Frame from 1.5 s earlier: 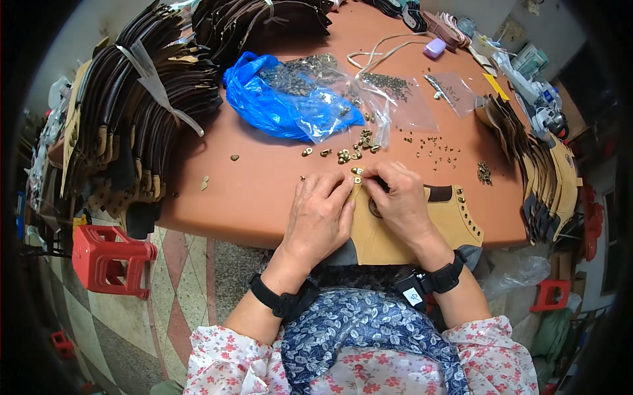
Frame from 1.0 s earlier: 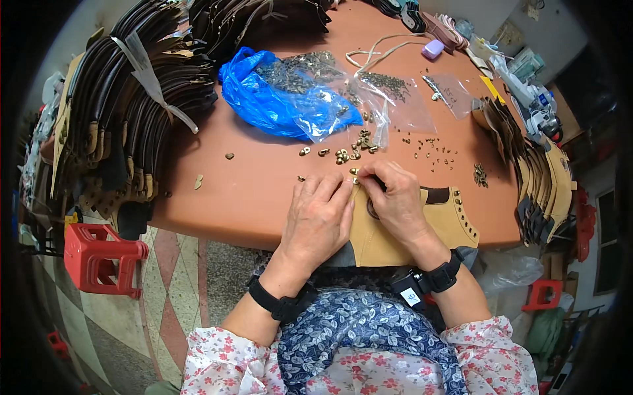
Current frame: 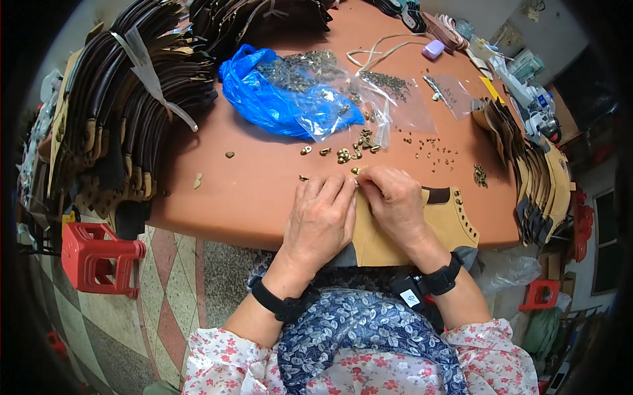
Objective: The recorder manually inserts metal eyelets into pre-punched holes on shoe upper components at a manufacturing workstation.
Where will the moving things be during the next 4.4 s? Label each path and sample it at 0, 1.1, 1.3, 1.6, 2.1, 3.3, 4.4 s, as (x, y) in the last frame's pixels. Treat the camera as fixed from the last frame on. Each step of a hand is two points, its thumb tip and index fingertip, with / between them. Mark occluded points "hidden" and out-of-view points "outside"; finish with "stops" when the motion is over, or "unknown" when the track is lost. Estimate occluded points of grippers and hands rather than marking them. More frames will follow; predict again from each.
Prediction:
right hand: (363, 180)/(365, 178) (369, 193)/(362, 176) (366, 198)/(359, 179) (366, 197)/(358, 181) (377, 203)/(377, 179) (374, 212)/(378, 185) (370, 197)/(367, 170)

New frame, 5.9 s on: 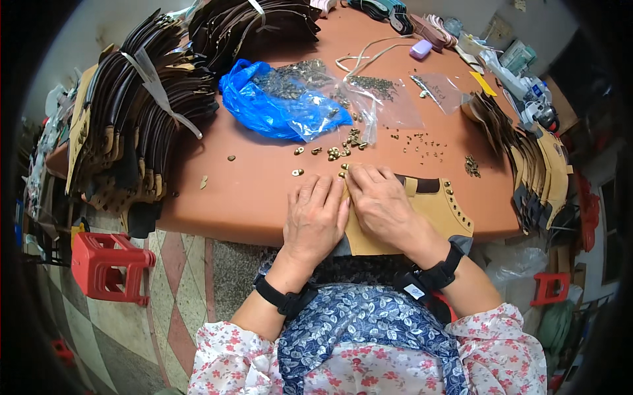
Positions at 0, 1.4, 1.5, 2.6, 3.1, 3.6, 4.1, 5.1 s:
left hand: (343, 201)/(340, 180) (344, 199)/(341, 178) (342, 199)/(340, 179) (327, 201)/(327, 181) (327, 201)/(327, 181) (334, 202)/(333, 181) (342, 200)/(346, 176) (338, 197)/(340, 173)
right hand: (357, 197)/(350, 178) (357, 196)/(350, 173) (355, 197)/(349, 174) (438, 205)/(444, 184) (432, 203)/(436, 183) (437, 209)/(441, 192) (370, 187)/(362, 163) (373, 182)/(366, 160)

